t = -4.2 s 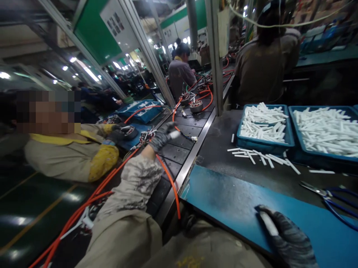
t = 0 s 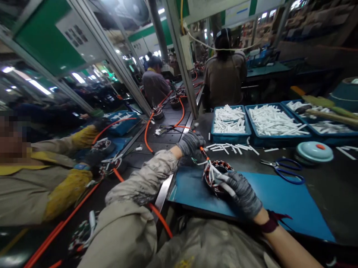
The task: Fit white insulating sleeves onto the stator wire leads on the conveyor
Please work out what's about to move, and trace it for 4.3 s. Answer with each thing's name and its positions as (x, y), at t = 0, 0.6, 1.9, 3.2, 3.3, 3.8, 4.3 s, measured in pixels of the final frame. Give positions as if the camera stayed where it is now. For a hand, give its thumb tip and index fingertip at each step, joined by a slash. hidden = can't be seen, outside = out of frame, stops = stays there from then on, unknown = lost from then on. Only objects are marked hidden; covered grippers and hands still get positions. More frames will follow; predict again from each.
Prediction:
copper-wound stator with orange cable: (218, 177) (228, 184) (225, 186) (220, 177) (219, 176) stops
white insulating sleeve: hidden hidden hidden (231, 146) (234, 145) (254, 170) (244, 174)
right hand: (223, 181)/(216, 176) (243, 185)/(235, 171) (223, 184)/(226, 187) (231, 151)/(230, 148) (233, 152)/(233, 151) (254, 172)/(252, 166) (250, 178)/(242, 174)

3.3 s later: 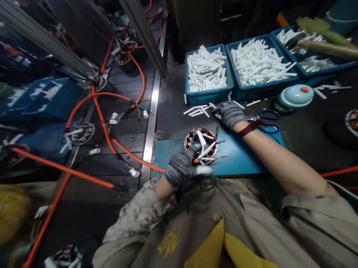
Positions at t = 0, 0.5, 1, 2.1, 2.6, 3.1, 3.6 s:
white insulating sleeve: (214, 106) (236, 132) (226, 140) (223, 139) stops
white insulating sleeve: hidden hidden hidden hidden (237, 112) (232, 153) (222, 152)
left hand: (211, 167)/(205, 149) (201, 166)/(204, 157) (202, 165)/(204, 157) (202, 155)/(209, 145) (207, 162)/(209, 148) (207, 161)/(209, 148) (209, 158)/(211, 150)
right hand: (214, 115)/(214, 113) (237, 134)/(234, 128) (232, 142)/(224, 140) (224, 121)/(226, 133) (236, 116)/(237, 113) (229, 155)/(225, 150) (216, 159)/(215, 164)

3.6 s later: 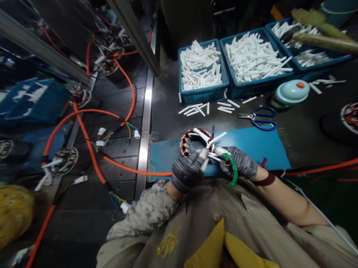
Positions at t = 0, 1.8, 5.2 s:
copper-wound stator with orange cable: (196, 146) (65, 236) hidden
left hand: (206, 158)/(208, 150) (122, 130)/(112, 119) unknown
right hand: (214, 159)/(212, 163) (233, 152)/(229, 147) (202, 161)/(196, 158)

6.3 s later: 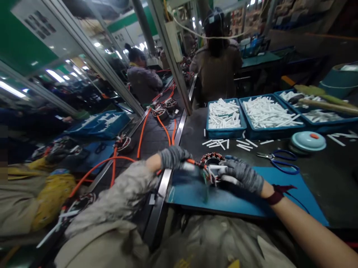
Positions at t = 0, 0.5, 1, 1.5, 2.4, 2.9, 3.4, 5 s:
copper-wound stator with orange cable: (214, 168) (218, 173) (220, 177) (221, 176) (223, 179) (214, 170) stops
white insulating sleeve: hidden hidden hidden hidden hidden (244, 147) (242, 147) (224, 170)
left hand: (193, 167)/(191, 162) (209, 166)/(207, 156) (221, 175)/(219, 167) (220, 175)/(218, 179) (235, 180)/(226, 173) (221, 185)/(215, 172) (207, 179)/(214, 172) unknown
right hand: (220, 178)/(215, 177) (236, 175)/(227, 162) (227, 173)/(224, 173) (226, 176)/(218, 175) (237, 175)/(232, 167) (234, 162)/(233, 159) (242, 145)/(244, 145) (224, 171)/(220, 172)

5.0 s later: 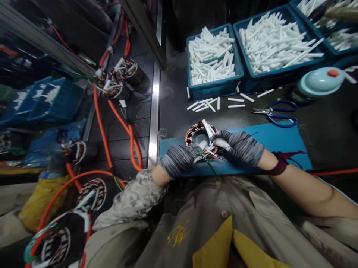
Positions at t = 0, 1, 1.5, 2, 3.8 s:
copper-wound stator with orange cable: (202, 141) (202, 140) (202, 141) (203, 141) (117, 169)
white insulating sleeve: (215, 140) (223, 130) (223, 131) (224, 131) hidden
white insulating sleeve: (237, 106) (242, 144) (244, 144) (220, 150) hidden
right hand: (214, 141)/(211, 141) (237, 147)/(234, 144) (238, 146)/(238, 143) (219, 147)/(217, 158) (243, 149)/(238, 147)

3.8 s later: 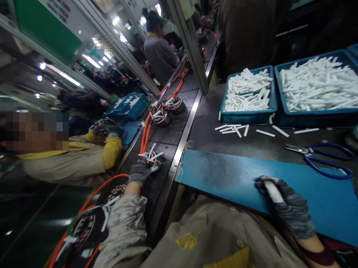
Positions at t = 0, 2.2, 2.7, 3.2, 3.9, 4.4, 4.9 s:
copper-wound stator with orange cable: (152, 161) hidden (132, 195) stops
copper-wound stator with orange cable: (160, 118) (153, 117) (179, 134) (214, 158) (218, 159) (228, 174) (231, 176)
left hand: (157, 167)/(149, 160) (171, 113)/(167, 109) unknown
right hand: (265, 183)/(260, 180) (259, 183)/(255, 178) (258, 183)/(255, 178) (258, 184)/(256, 178) (217, 173)/(209, 159) (243, 179)/(235, 173) (238, 202)/(233, 183)

